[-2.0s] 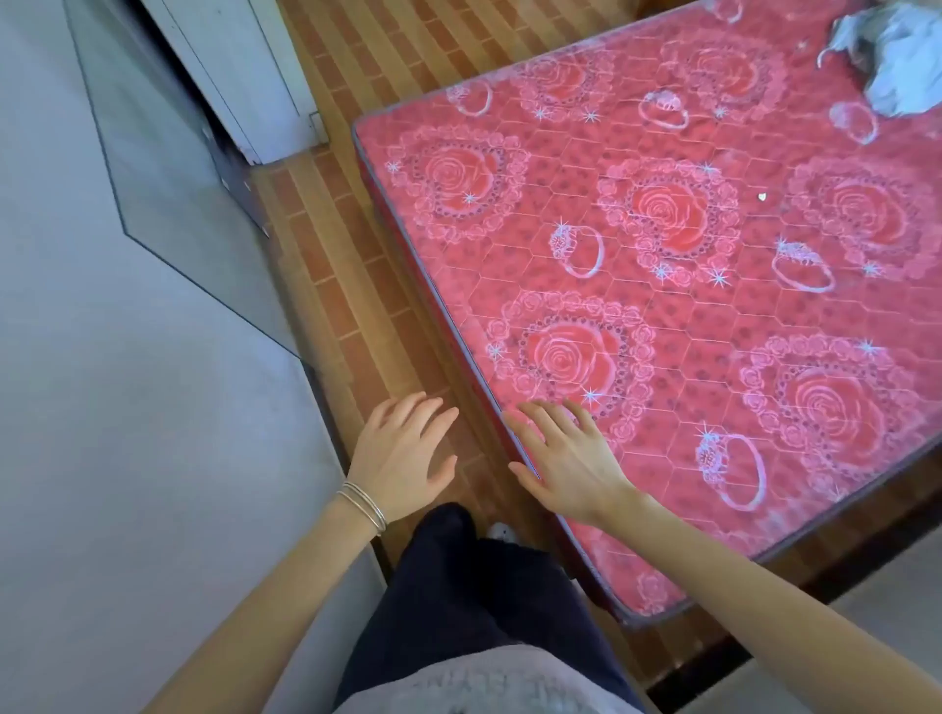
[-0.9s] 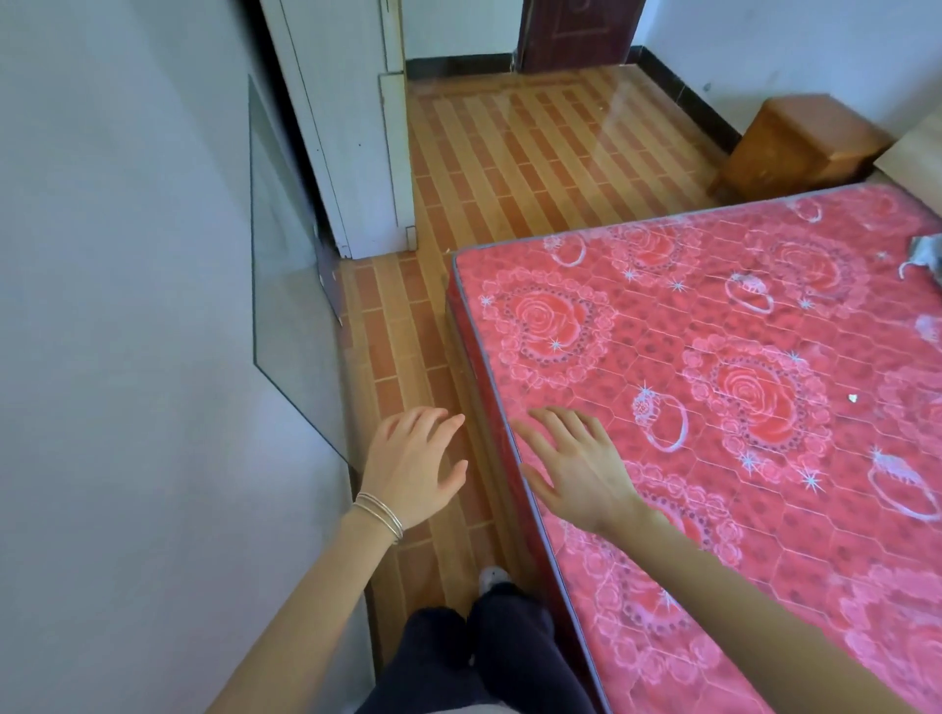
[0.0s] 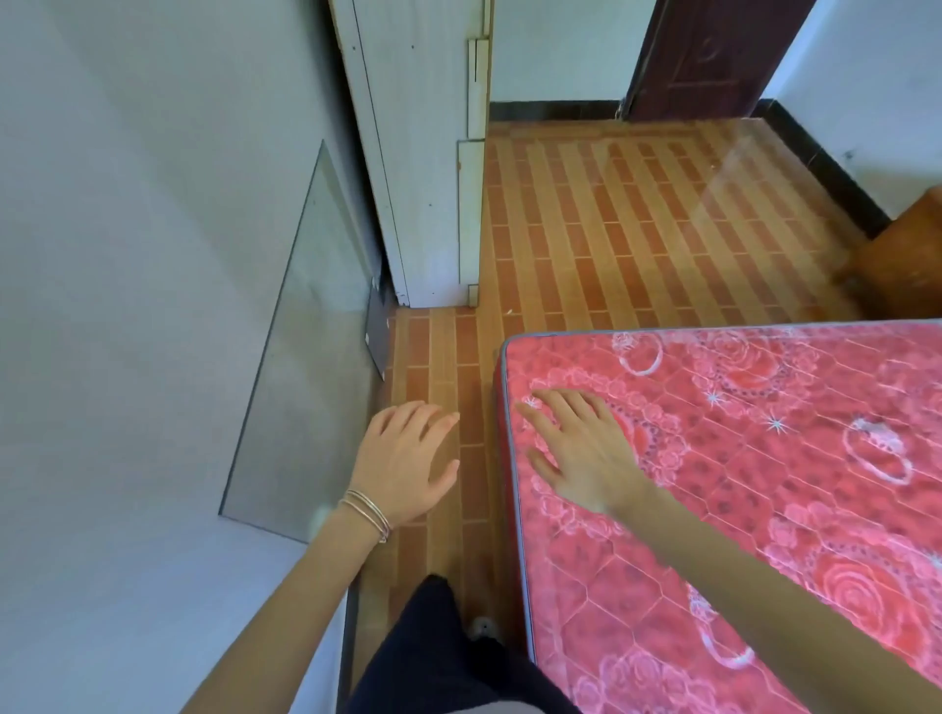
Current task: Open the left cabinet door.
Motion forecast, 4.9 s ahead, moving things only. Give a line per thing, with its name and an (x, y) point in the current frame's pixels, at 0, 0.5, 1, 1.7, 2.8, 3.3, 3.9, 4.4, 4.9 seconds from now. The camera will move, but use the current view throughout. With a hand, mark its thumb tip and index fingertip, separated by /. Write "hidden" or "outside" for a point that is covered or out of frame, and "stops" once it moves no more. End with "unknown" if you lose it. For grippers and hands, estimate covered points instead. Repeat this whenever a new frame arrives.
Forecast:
left hand: (456, 457)/(448, 425) (450, 311)/(449, 291) (443, 227)/(446, 216) (497, 121)/(498, 118) (556, 80)/(564, 86) (606, 61)/(607, 67) (643, 36)/(637, 41) outside outside
right hand: (530, 444)/(528, 410) (504, 303)/(505, 284) (481, 229)/(481, 213) (530, 125)/(533, 122) (573, 90)/(586, 89) (634, 83)/(643, 65) (678, 40)/(676, 40) outside outside

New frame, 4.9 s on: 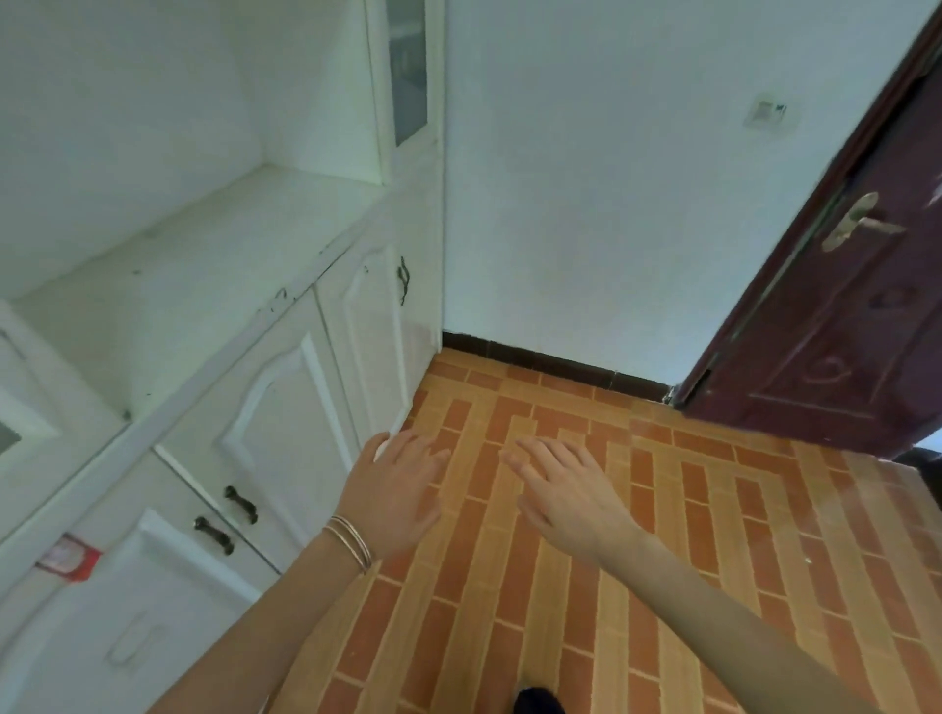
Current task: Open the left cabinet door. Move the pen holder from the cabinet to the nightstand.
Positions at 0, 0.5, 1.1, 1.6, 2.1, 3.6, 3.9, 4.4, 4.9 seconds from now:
white-framed glass cabinet door with stickers: (32, 405) (32, 405) (32, 405) outside outside hidden hidden hidden hidden
left hand: (435, 502)/(435, 467) (377, 423)/(356, 403) (159, 348)/(127, 323) outside (40, 306)/outside unknown
right hand: (516, 495)/(509, 460) (458, 393)/(440, 373) (230, 305)/(200, 293) (128, 258)/(79, 243) (147, 262)/(94, 255) outside outside (289, 507)/(209, 497) (248, 309)/(175, 294)

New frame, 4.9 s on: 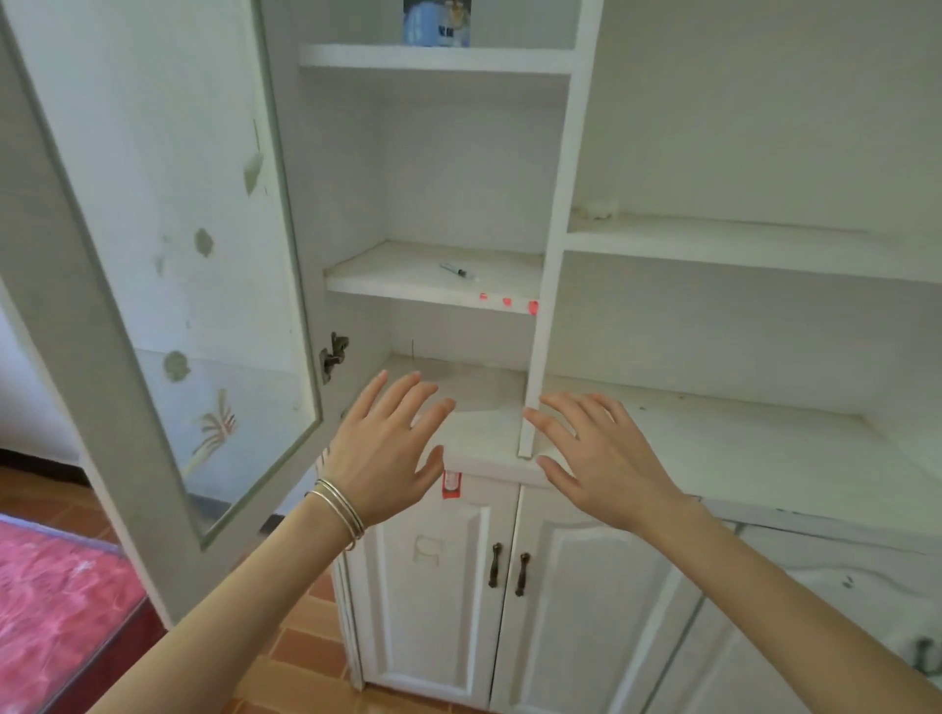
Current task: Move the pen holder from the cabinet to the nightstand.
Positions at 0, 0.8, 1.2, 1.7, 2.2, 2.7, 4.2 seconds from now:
black mesh pen holder with blue label: (437, 18) (437, 18) (437, 18) (437, 18) (455, 8) outside hidden
left hand: (439, 445)/(439, 409) (451, 229)/(454, 193) (425, 101)/(420, 64) (423, 89)/(417, 52) (413, 85)/(411, 55) (388, 122)/(377, 96) unknown
right hand: (544, 452)/(538, 418) (523, 238)/(516, 211) (496, 81)/(495, 50) outside outside outside unknown

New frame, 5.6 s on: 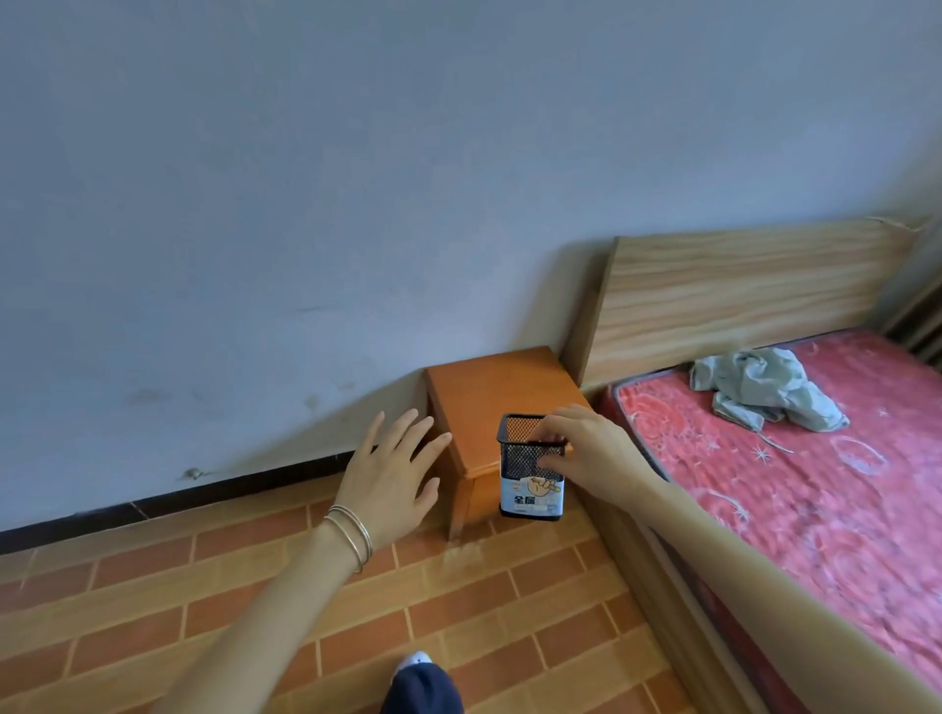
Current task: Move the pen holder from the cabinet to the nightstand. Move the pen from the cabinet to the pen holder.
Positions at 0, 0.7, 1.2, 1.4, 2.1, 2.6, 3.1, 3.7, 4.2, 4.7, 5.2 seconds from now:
black mesh pen holder with blue label: (531, 467) (472, 340) (451, 350) (445, 362) (440, 354) (445, 342) (445, 342) (445, 342) hidden hidden hidden
left hand: (432, 478)/(435, 449) (424, 375)/(422, 360) (444, 411)/(435, 392) (447, 423)/(437, 404) (447, 426)/(439, 404) (442, 398)/(437, 379) (499, 285)/(498, 277) (623, 300)/(648, 293) (665, 429)/(713, 449) outside unknown
right hand: (540, 458)/(533, 438) (482, 331)/(474, 329) (464, 357)/(457, 352) (457, 370)/(451, 365) (453, 360)/(446, 358) (461, 356)/(451, 345) (531, 286)/(529, 264) (641, 339)/(666, 322) (665, 482)/(718, 491) outside unknown

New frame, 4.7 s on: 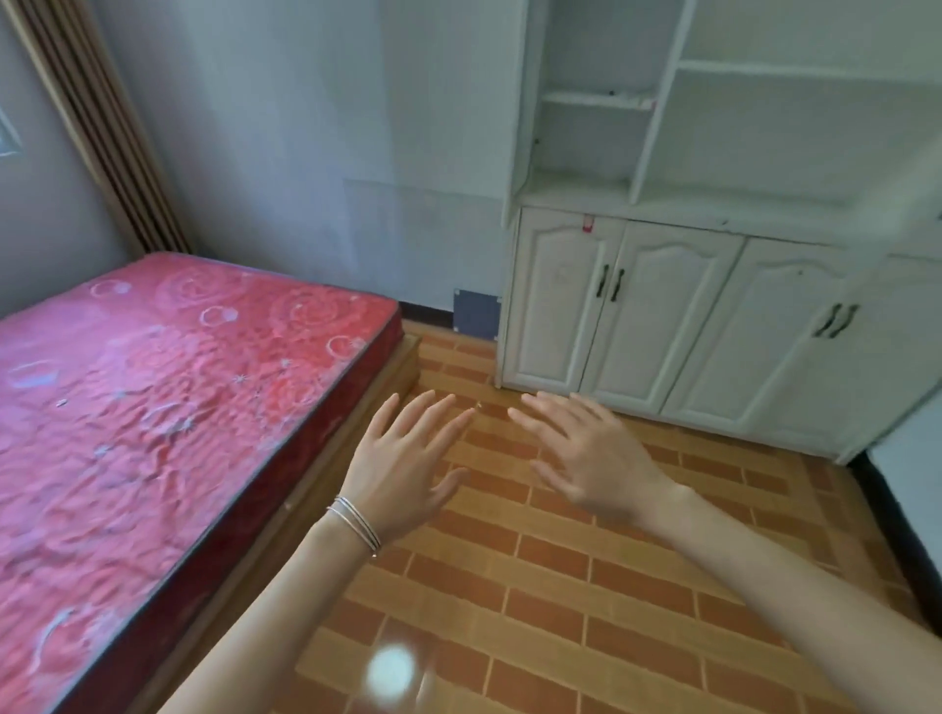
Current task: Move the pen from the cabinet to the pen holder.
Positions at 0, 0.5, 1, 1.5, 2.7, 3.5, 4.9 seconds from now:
clear syringe-shaped pen: hidden (615, 91) (615, 91) (615, 91) (615, 91) (612, 83) (602, 165)
left hand: (464, 473)/(464, 419) (681, 302)/(672, 253) (681, 252)/(682, 213) (651, 191)/(655, 162) (619, 132)/(619, 114) (592, 116)/(598, 95) (589, 190)/(575, 180)
right hand: (528, 462)/(516, 413) (740, 302)/(726, 256) (736, 250)/(729, 214) (699, 181)/(696, 157) (652, 126)/(647, 116) (609, 94)/(612, 85) (606, 160)/(603, 161)

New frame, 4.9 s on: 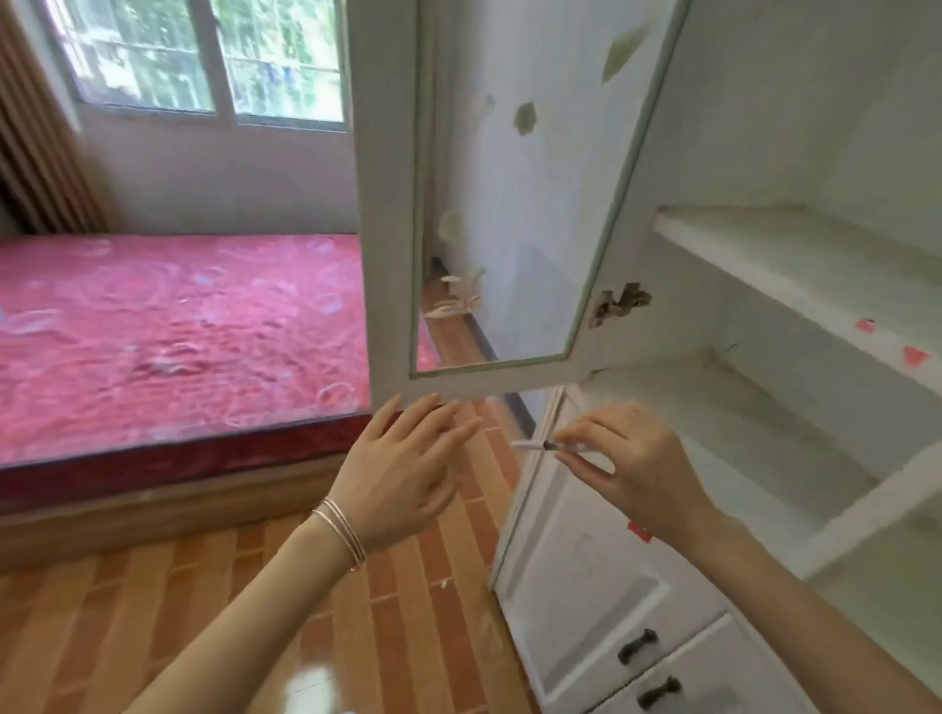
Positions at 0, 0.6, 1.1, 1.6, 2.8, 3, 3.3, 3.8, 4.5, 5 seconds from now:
clear syringe-shaped pen: (548, 445) outside hidden outside hidden hidden outside outside outside hidden
left hand: (456, 479)/(468, 428) outside unknown
right hand: (557, 442)/(561, 440) outside unknown

